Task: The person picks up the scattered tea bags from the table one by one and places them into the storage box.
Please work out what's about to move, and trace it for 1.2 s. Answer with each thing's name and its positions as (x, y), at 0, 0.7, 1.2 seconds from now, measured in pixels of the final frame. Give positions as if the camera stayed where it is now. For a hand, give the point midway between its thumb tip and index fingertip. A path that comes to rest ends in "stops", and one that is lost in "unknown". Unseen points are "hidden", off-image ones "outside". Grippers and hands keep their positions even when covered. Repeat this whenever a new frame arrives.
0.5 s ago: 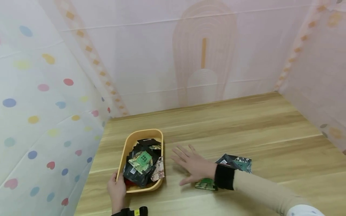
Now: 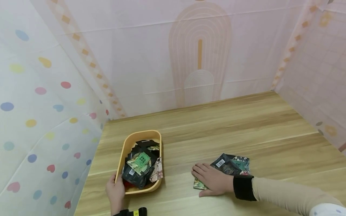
dark tea bag with green label: (201, 182) (201, 175) (183, 153)
right hand: (186, 181) (191, 171) (167, 163)

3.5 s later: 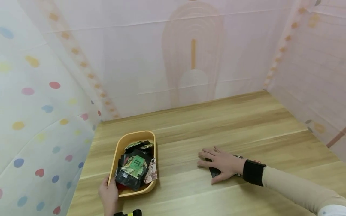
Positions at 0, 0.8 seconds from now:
black tea bag with barcode: (216, 169) (213, 162)
right hand: (195, 171) (203, 161)

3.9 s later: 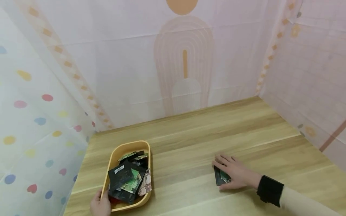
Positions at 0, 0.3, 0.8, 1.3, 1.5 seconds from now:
teal patterned tea bag: (223, 176) (222, 177) (218, 177) (201, 171) (177, 164)
right hand: (206, 174) (211, 178) (210, 173) (195, 170) (172, 164)

